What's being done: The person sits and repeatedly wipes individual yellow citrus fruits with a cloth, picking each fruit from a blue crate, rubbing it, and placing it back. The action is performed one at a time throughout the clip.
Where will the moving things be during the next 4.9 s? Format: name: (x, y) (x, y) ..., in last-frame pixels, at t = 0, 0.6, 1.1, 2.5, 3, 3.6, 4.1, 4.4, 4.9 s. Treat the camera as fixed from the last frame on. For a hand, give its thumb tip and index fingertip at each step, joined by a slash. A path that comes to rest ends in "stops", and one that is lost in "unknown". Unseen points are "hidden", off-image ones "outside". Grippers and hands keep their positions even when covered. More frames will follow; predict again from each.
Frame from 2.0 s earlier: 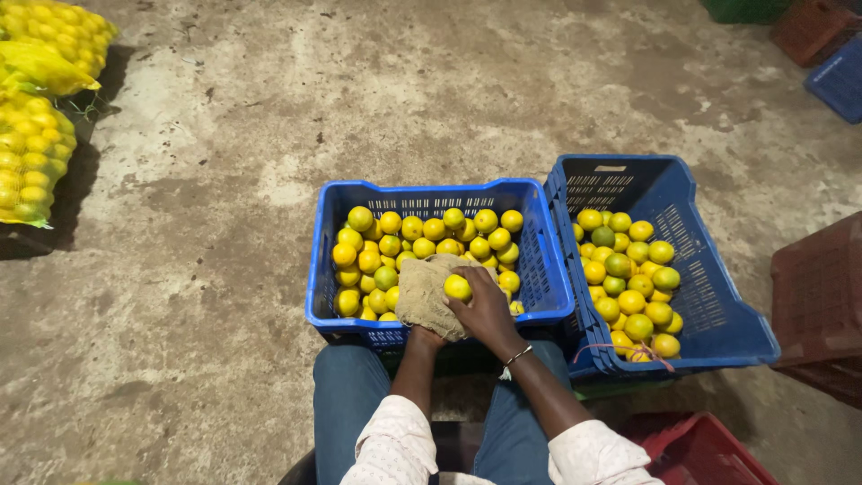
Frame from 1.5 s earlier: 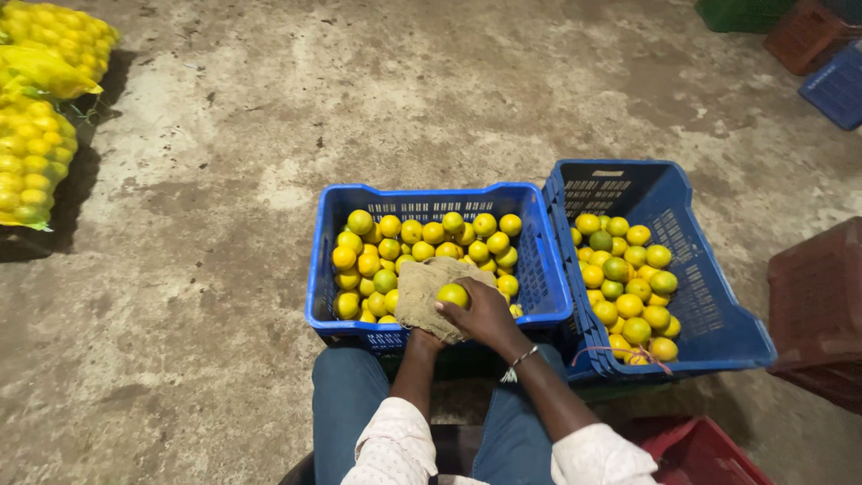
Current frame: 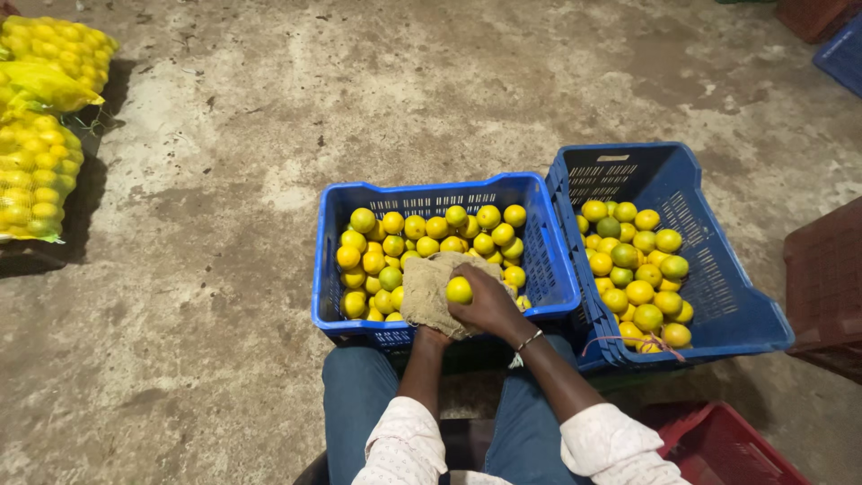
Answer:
beige burlap cloth: (436, 292) (441, 293) (434, 287) (453, 292) (451, 295) (453, 296) (454, 292) (431, 293) (429, 293)
greenish-yellow citrus fruit: (459, 290) (477, 258) (450, 296) (669, 213) hidden hidden hidden hidden hidden
orange-yellow citrus fruit: hidden hidden hidden hidden hidden hidden (499, 223) (441, 286) (448, 285)
right hand: (452, 304)/(456, 275) (464, 272)/(476, 246) (446, 308)/(456, 281) (539, 227)/(530, 218) (480, 277)/(484, 269) (478, 281)/(483, 267) (495, 233)/(503, 211) (442, 309)/(447, 270) (450, 303)/(459, 272)

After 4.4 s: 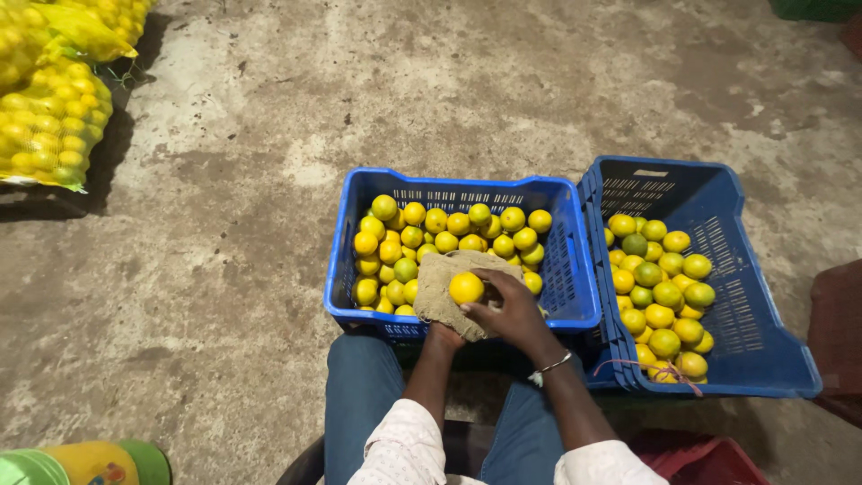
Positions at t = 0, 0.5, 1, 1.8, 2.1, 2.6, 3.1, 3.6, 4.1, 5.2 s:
orange-yellow citrus fruit: (466, 288) (473, 288) (469, 288) (478, 282) (474, 296) (484, 281) (481, 292) (474, 299) (486, 288) (484, 290)

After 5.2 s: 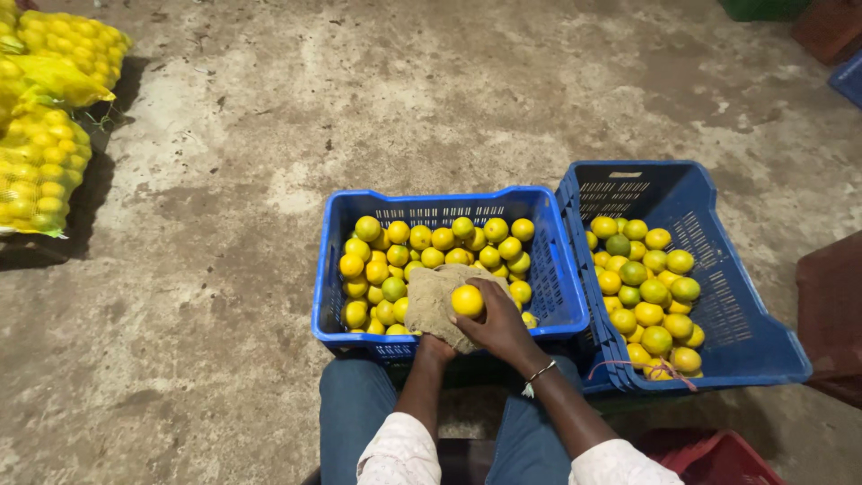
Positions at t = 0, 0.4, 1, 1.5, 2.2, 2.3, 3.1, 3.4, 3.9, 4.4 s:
left hand: (436, 292)/(464, 286) (440, 295)/(466, 286) (433, 288)/(467, 285) (451, 303)/(464, 286) (439, 294)/(466, 287) (436, 293)/(465, 285) (434, 291)/(462, 282) (435, 293)/(461, 284) (436, 289)/(467, 284) (442, 290)/(468, 283)

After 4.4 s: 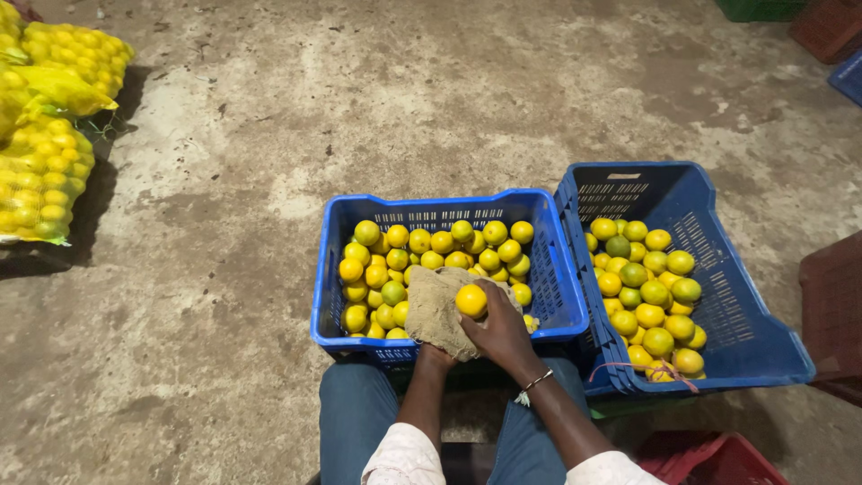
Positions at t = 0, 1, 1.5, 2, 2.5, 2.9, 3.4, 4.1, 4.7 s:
orange-yellow citrus fruit: (471, 300) (468, 302) (464, 305) (466, 306) (464, 311) (468, 308) (469, 304) (467, 304) (462, 324)
right hand: (459, 315)/(474, 282) (455, 325)/(469, 287) (457, 322)/(466, 286) (456, 325)/(466, 297) (452, 326)/(469, 298) (452, 322)/(470, 295) (455, 320)/(471, 291) (462, 329)/(471, 292) (455, 341)/(460, 311)

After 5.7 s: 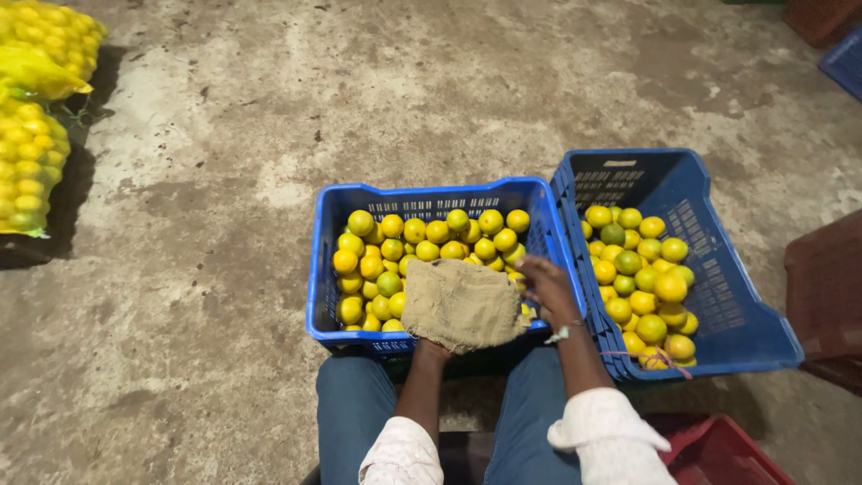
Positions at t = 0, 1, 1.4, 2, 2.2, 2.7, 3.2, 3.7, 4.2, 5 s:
beige burlap cloth: (462, 304) (460, 304) (461, 302) (437, 302) (438, 302) (438, 310) (442, 309) (436, 309) (438, 307) (452, 308)
orange-yellow citrus fruit: (671, 287) (688, 295) stops
yellow citrus fruit: hidden hidden (505, 247) (448, 297) (461, 287) (463, 293) (467, 300) (455, 298) (463, 301) (476, 270)
right hand: (522, 262)/(521, 259) (481, 285)/(495, 273) (494, 250)/(513, 235) (443, 320)/(449, 280) (451, 313)/(465, 280) (464, 311)/(463, 273) (455, 312)/(468, 286) (451, 321)/(463, 281) (458, 316)/(464, 280) (472, 287)/(469, 260)

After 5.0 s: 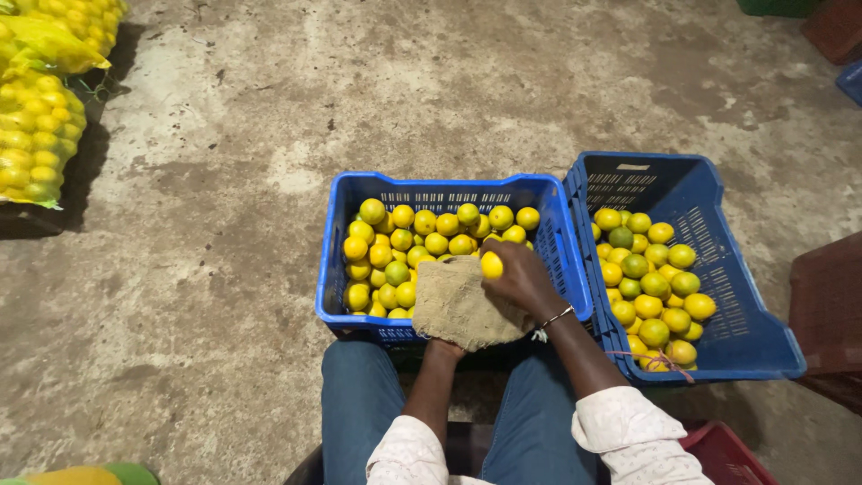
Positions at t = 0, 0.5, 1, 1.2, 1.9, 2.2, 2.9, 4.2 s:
beige burlap cloth: (463, 303) (460, 293) (470, 285) (468, 289) (453, 286) (447, 285) (455, 271) (462, 263)
yellow citrus fruit: (493, 265) (486, 255) (522, 243) (524, 262) (485, 272) (471, 283) (472, 268) (462, 273)
left hand: (442, 292)/(469, 281) (440, 288)/(470, 275) (439, 278)/(474, 261) (438, 281)/(474, 264) (429, 279)/(460, 263) (429, 280)/(460, 263) (435, 267)/(464, 255) (434, 262)/(464, 252)
right hand: (487, 282)/(487, 256) (484, 264)/(477, 247) (508, 247)/(517, 229) (513, 276)/(513, 254) (480, 282)/(497, 248) (470, 294)/(481, 265) (460, 283)/(479, 250) (455, 285)/(473, 260)

